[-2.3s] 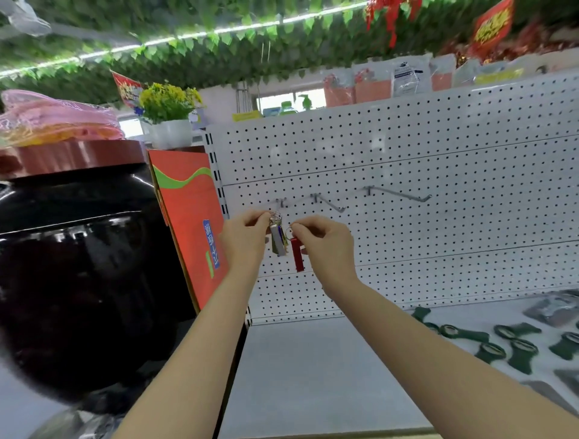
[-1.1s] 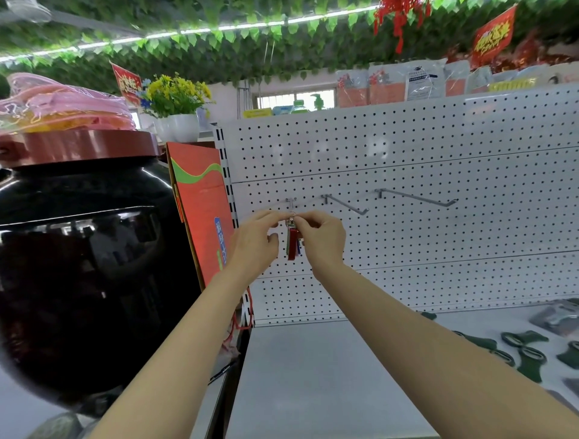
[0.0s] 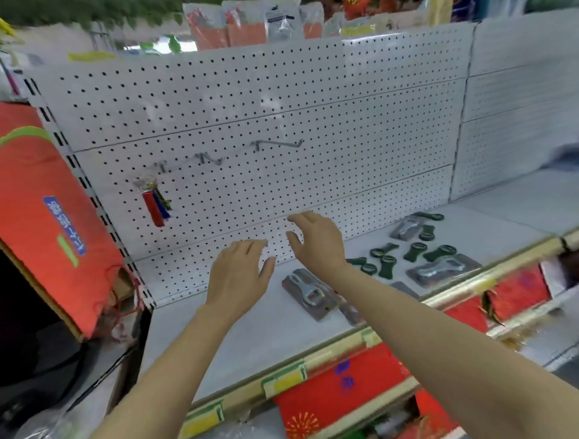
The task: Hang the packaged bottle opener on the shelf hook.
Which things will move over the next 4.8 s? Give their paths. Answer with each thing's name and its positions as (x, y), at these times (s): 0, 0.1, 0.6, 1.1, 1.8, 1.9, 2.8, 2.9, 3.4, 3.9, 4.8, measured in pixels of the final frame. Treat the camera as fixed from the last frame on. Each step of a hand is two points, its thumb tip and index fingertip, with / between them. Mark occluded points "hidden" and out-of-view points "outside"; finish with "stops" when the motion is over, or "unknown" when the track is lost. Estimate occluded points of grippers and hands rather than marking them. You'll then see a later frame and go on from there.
packaged light blue bottle opener: (443, 270) (443, 270) (443, 270) (450, 267) (429, 266) (421, 250) (387, 238) (385, 233) (383, 201) (402, 212) (390, 219)
packaged light blue bottle opener: (407, 227) (407, 227) (407, 227) (407, 227) (409, 228) (406, 231) (413, 236) (410, 234) (418, 209) (443, 219) (427, 220)
left hand: (269, 258)/(261, 245) (295, 252)/(288, 239) (405, 238)/(397, 231) (453, 270)/(430, 258) (442, 274)/(419, 258) (437, 258)/(413, 249) (397, 239)/(381, 238) (390, 233)/(374, 226) (380, 204)/(360, 187) (395, 214)/(374, 196) (376, 218)/(354, 197)
right hand: (290, 232)/(290, 219) (320, 231)/(321, 218) (438, 231)/(435, 223) (469, 239)/(467, 230) (413, 214)/(419, 216) (402, 214)/(423, 216) (408, 222)/(419, 216) (403, 225)/(412, 215) (399, 204)/(416, 181) (421, 210)/(438, 185) (400, 211)/(417, 176)

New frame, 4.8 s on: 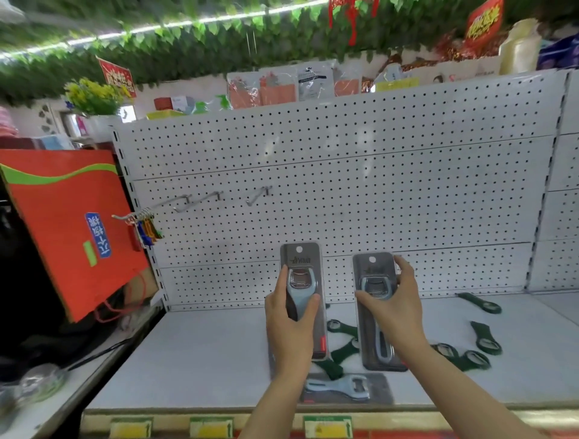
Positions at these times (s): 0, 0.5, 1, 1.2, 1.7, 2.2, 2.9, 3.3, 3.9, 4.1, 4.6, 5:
packaged light blue bottle opener: (303, 300) (206, 283) (169, 259) (174, 248) (184, 250) (191, 236) hidden hidden hidden hidden hidden hidden
packaged light blue bottle opener: (379, 311) (278, 301) (236, 292) (229, 285) (211, 269) (205, 263) (193, 251) (204, 249) (206, 233) stops
left hand: (315, 292)/(286, 265) (219, 281)/(190, 253) (186, 255)/(150, 227) (190, 243)/(155, 217) (199, 251)/(170, 223) (198, 247)/(183, 211) (149, 240)/(162, 196) (170, 235)/(181, 197) (188, 239)/(186, 198) (193, 251)/(178, 217) (303, 316)/(302, 285) (404, 340)/(403, 313)
right hand: (354, 291)/(391, 254) (251, 283)/(289, 246) (202, 279)/(239, 232) (193, 272)/(229, 224) (177, 258)/(208, 211) (171, 252)/(201, 207) (157, 241)/(190, 201) (170, 235)/(204, 201) (193, 236)/(231, 208) (219, 251)/(251, 223) (349, 308)/(374, 276) (491, 351)/(516, 315)

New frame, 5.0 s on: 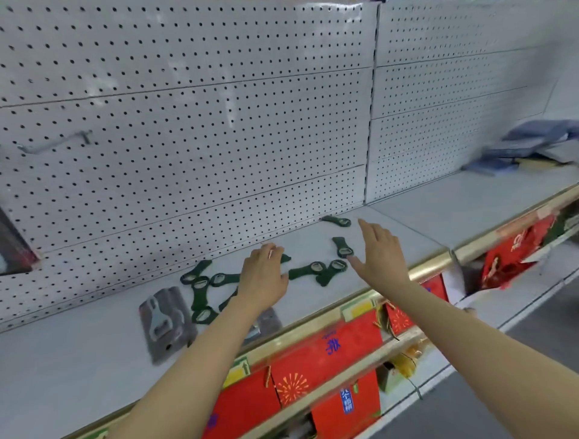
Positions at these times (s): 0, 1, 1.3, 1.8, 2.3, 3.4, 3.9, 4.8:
packaged light blue bottle opener: (259, 328) (221, 353) (224, 336) (269, 291) (285, 286) (150, 271) (105, 261) (34, 237)
packaged light blue bottle opener: (162, 325) (162, 325) (162, 325) (162, 325) (171, 327) outside outside hidden
left hand: (285, 270)/(281, 246) (263, 335)/(247, 313) (266, 322)/(249, 301) (232, 282)/(230, 268) (162, 327)/(188, 309) outside outside outside
right hand: (349, 255)/(362, 221) (338, 273)/(335, 245) (325, 290)/(321, 264) (267, 277)/(271, 275) (270, 276)/(271, 267) (75, 272)/(86, 248) outside outside

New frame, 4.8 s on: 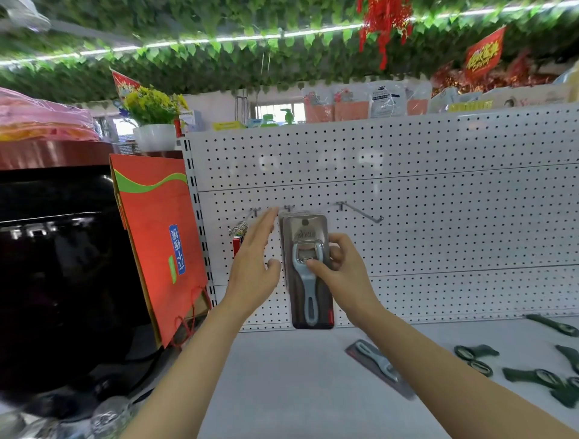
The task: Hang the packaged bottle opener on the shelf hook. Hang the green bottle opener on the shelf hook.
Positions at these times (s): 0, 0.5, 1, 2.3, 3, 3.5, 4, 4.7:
packaged light blue bottle opener: (309, 272) (303, 271) (300, 260) stops
packaged light blue bottle opener: (380, 366) (380, 366) (380, 366) (394, 374) (365, 391) (386, 375) (411, 355) (413, 305)
green bottle opener: (553, 324) (553, 324) (553, 324) (553, 324) (553, 324) (549, 322) (551, 317) (485, 312)
left hand: (269, 261)/(275, 207) (283, 258)/(287, 215) (294, 252)/(286, 213) (371, 370)/(394, 359) (357, 396)/(369, 366) unknown
right hand: (307, 260)/(316, 244) (300, 258)/(309, 245) (305, 254)/(314, 241) (551, 383)/(544, 358) outside (554, 328)/(569, 325) (561, 323)/(557, 309) (492, 302)/(495, 293)

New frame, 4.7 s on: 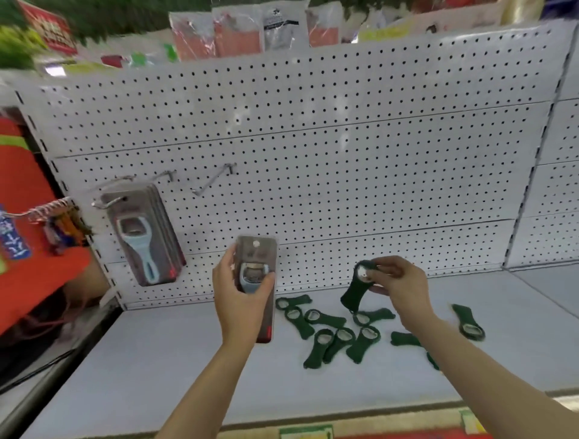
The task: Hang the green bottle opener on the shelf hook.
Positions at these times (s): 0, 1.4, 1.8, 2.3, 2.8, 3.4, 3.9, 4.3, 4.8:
packaged light blue bottle opener: (254, 289) (105, 254) (126, 246) (136, 237) stops
green bottle opener: (359, 285) (136, 271) (148, 270) (176, 268) (194, 242) (212, 214) (221, 204) (215, 199) (218, 199)
left hand: (273, 274)/(237, 243) (133, 233)/(66, 201) (146, 227)/(90, 204) (154, 227)/(99, 202) (144, 236)/(96, 181) (192, 233)/(189, 175) (210, 222)/(207, 169) (213, 220)/(195, 169) (269, 322)/(274, 289)
right hand: (368, 273)/(372, 264) (132, 244)/(129, 233) (144, 243)/(140, 230) (173, 241)/(167, 231) (189, 215)/(186, 205) (205, 184)/(206, 177) (219, 181)/(220, 174) (237, 181)/(243, 173) (358, 272)/(368, 252)

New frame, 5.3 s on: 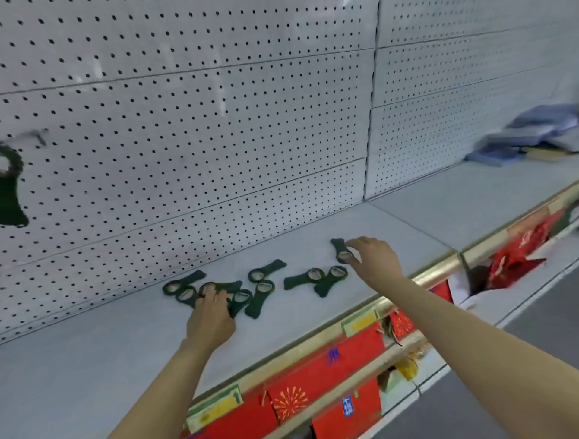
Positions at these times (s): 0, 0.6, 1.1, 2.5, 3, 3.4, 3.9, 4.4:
green bottle opener: (219, 316) (227, 310) (217, 296) (145, 276) outside outside outside outside
green bottle opener: (342, 251) (342, 251) (344, 249) (253, 241) (160, 262) (95, 256) outside outside
left hand: (228, 312)/(225, 296) (226, 307)/(226, 301) (215, 294)/(214, 289) (123, 264)/(104, 242) outside outside outside outside
right hand: (348, 255)/(346, 241) (362, 248)/(351, 239) (352, 248)/(335, 245) (249, 245)/(237, 214) (161, 264)/(138, 218) (102, 256)/(66, 206) outside outside

